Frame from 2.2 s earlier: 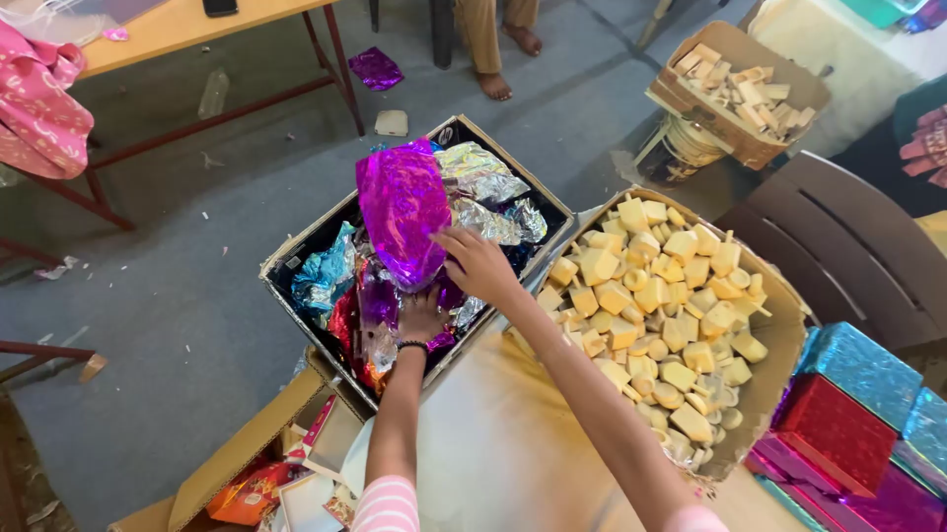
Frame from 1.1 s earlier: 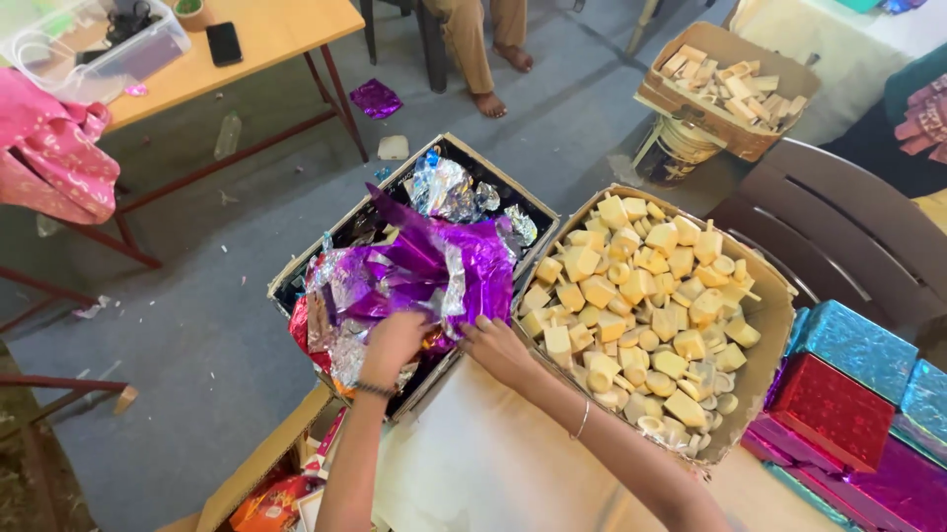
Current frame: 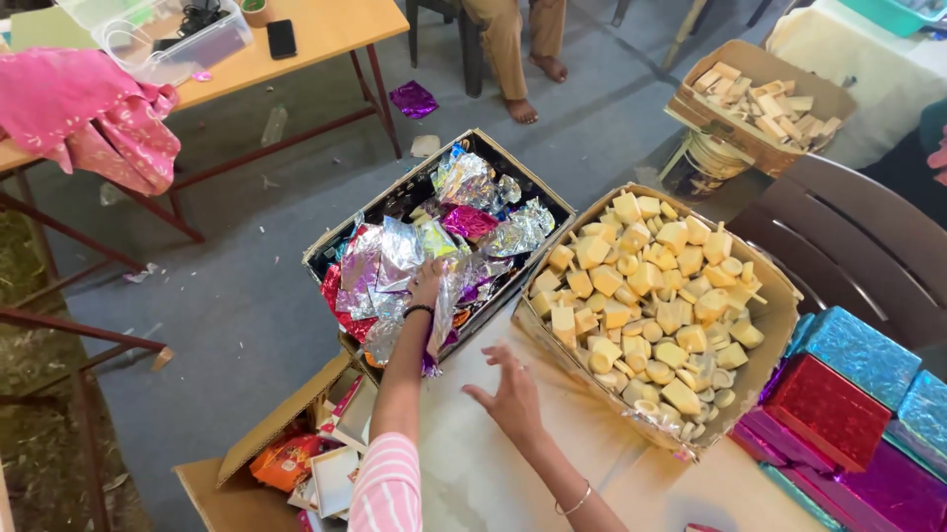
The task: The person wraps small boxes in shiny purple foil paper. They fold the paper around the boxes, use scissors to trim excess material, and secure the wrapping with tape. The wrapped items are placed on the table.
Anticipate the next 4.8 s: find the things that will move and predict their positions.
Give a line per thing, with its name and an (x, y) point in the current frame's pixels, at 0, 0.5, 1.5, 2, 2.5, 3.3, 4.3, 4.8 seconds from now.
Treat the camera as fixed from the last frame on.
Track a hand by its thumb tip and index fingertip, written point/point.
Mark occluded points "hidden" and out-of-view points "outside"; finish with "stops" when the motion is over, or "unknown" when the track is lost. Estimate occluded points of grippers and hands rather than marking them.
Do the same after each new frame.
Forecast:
purple foil sheet with silver back: (453, 303) (479, 351) (592, 452) (596, 471) (600, 493) (582, 493) outside (581, 525)
crumpled silver foil scraps: (382, 269) (405, 267) (376, 266) (421, 299) (422, 289) (412, 280) (427, 324) (427, 324)
left hand: (448, 266)/(440, 258) (469, 300)/(445, 274) (439, 326)/(431, 275) (389, 352)/(417, 316) (424, 339)/(443, 313) (430, 354)/(420, 290) outside outside
right hand: (464, 390)/(489, 349) (508, 387)/(504, 376) (626, 500)/(629, 498) unknown

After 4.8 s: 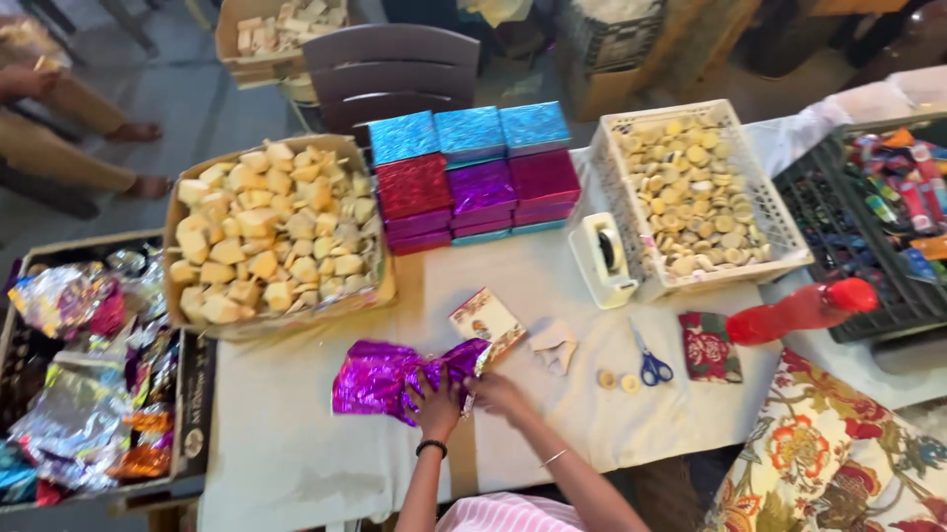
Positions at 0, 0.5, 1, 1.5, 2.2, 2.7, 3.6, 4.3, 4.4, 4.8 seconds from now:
purple foil sheet with silver back: (407, 378) (458, 342) (487, 358) (474, 348) (498, 322) (503, 321) (497, 331) (510, 364) (502, 366) (436, 354)
left hand: (464, 390)/(446, 364) (441, 353)/(441, 347) (474, 346)/(479, 334) (432, 349)/(441, 339) (441, 348)/(444, 348) (448, 342)/(446, 328) (433, 345)/(432, 335) (445, 342)/(459, 343) (433, 341)/(449, 336) (397, 338)/(402, 321)
right hand: (471, 381)/(475, 387) (505, 352)/(504, 351) (517, 344)/(517, 317) (514, 330)/(514, 311) (554, 317)/(564, 286) (562, 309)/(561, 282) (554, 309)/(550, 296) (549, 317)/(538, 306) (550, 314)/(539, 301) (521, 322)/(509, 328)

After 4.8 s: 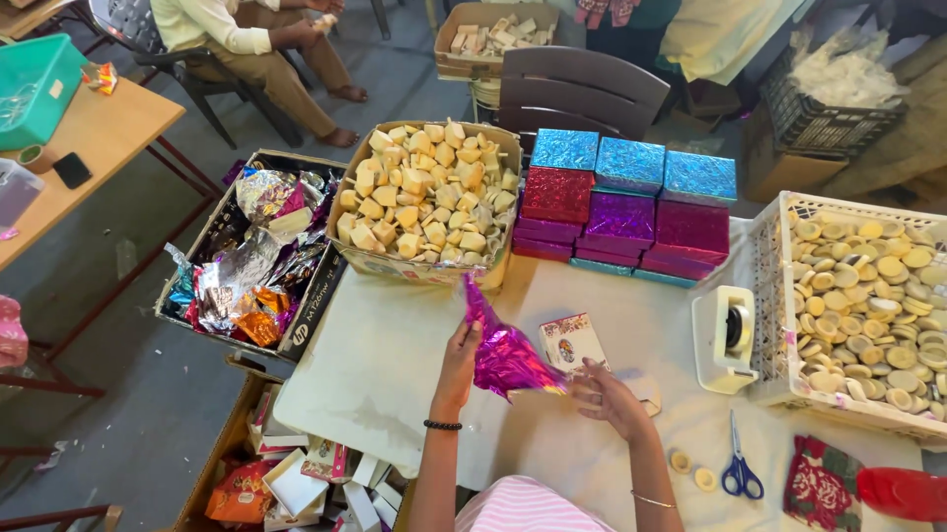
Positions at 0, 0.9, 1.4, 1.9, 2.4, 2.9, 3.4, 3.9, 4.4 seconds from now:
purple foil sheet with silver back: (503, 352) (548, 369) (581, 389) (590, 372) (573, 385) (574, 389) (582, 395) (577, 393) (569, 394)
left hand: (476, 322)/(485, 310) (535, 456)/(523, 400) (525, 390)/(513, 386) (511, 374)/(514, 375) (499, 370)/(504, 370) (489, 369)/(499, 359) (502, 385)/(509, 384) (498, 380)/(510, 378) (494, 385)/(512, 375)
right hand: (594, 362)/(580, 364) (622, 376)/(616, 375) (642, 376)/(632, 376) (674, 381)/(664, 380) (660, 379)/(650, 378) (658, 379)/(650, 375) (661, 379)/(652, 376) (666, 380)/(656, 377) (655, 380)/(647, 376)

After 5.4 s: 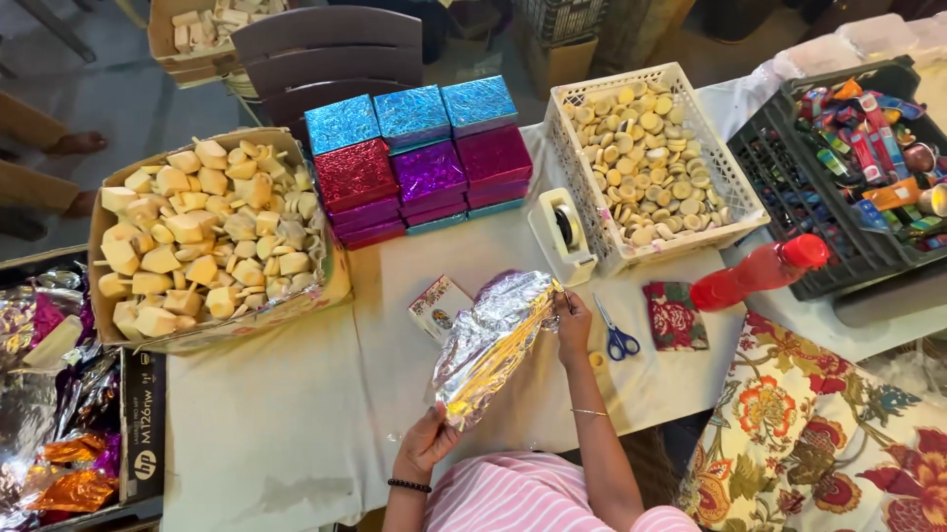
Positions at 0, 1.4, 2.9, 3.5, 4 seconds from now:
purple foil sheet with silver back: (493, 343) (397, 295) (409, 346) (412, 347) (412, 355)
blue-handled scissors: (616, 334) (549, 359) (482, 331) (488, 328) (622, 362)
left hand: (441, 404)/(461, 393) (458, 328)/(462, 288) (477, 329)/(460, 296) stops
right hand: (558, 292)/(553, 287) (553, 367)/(554, 350) (487, 356)/(495, 331) (499, 351)/(503, 329) (619, 373)/(629, 362)

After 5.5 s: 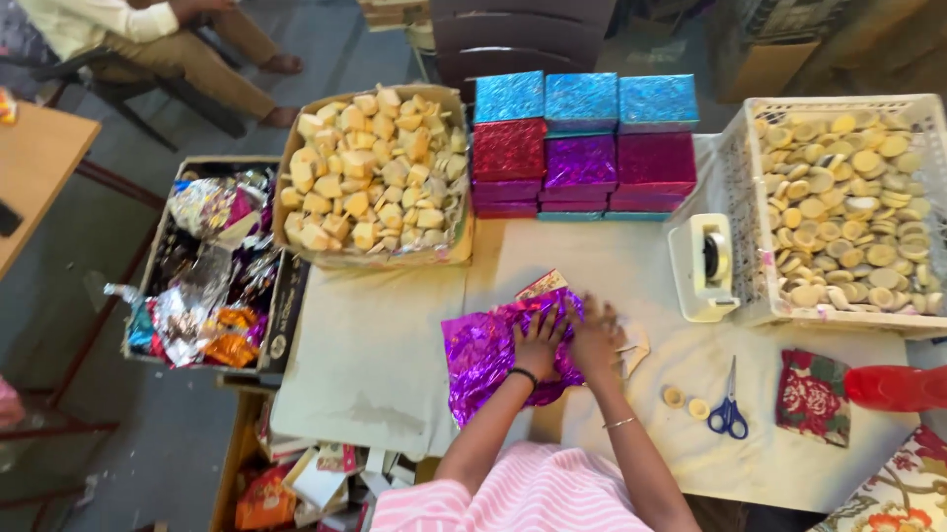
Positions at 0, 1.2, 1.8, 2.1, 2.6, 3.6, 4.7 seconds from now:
purple foil sheet with silver back: (506, 352) (517, 378) (476, 352) (453, 327) (462, 313) (433, 312) (476, 320)
left hand: (557, 380)/(564, 318) (551, 320)/(552, 338) (522, 314)/(463, 304) (482, 335)/(418, 312) (499, 352)/(484, 301) (459, 355)/(467, 347) (470, 361)/(472, 356)
right hand: (581, 332)/(565, 301) (576, 323)/(575, 319) (550, 355)/(544, 356) (530, 378)/(528, 376) (534, 315)/(533, 305) (435, 397)/(417, 362) (491, 362)/(494, 349)

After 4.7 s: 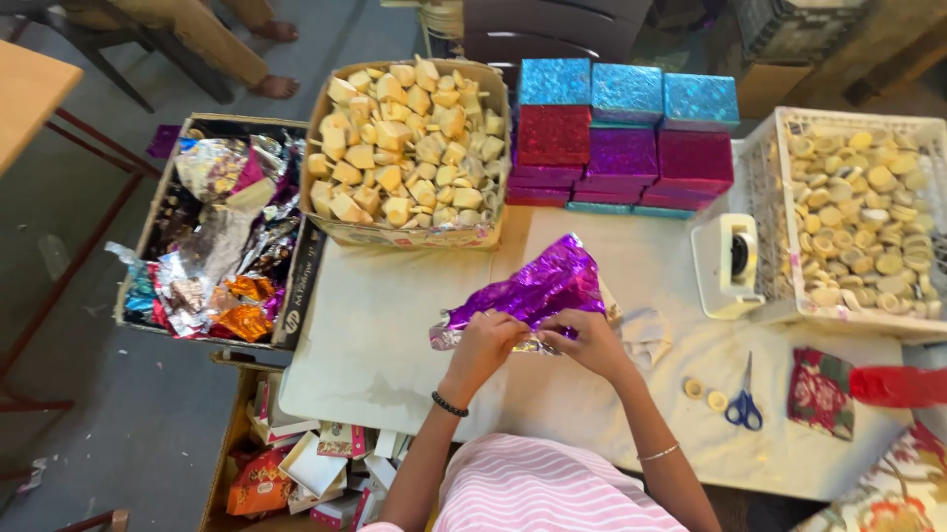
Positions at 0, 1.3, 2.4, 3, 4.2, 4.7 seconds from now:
purple foil sheet with silver back: (530, 296) (465, 293) (518, 294) (528, 313) (523, 312) (515, 309)
left hand: (524, 337)/(525, 332) (531, 323)/(526, 312) (517, 340)/(545, 317) (514, 348)/(539, 332) stops
right hand: (543, 339)/(544, 326) (538, 313)/(530, 317) (546, 329)/(542, 327) (544, 342)/(539, 341) (550, 341)/(548, 333) (552, 332)/(553, 328)

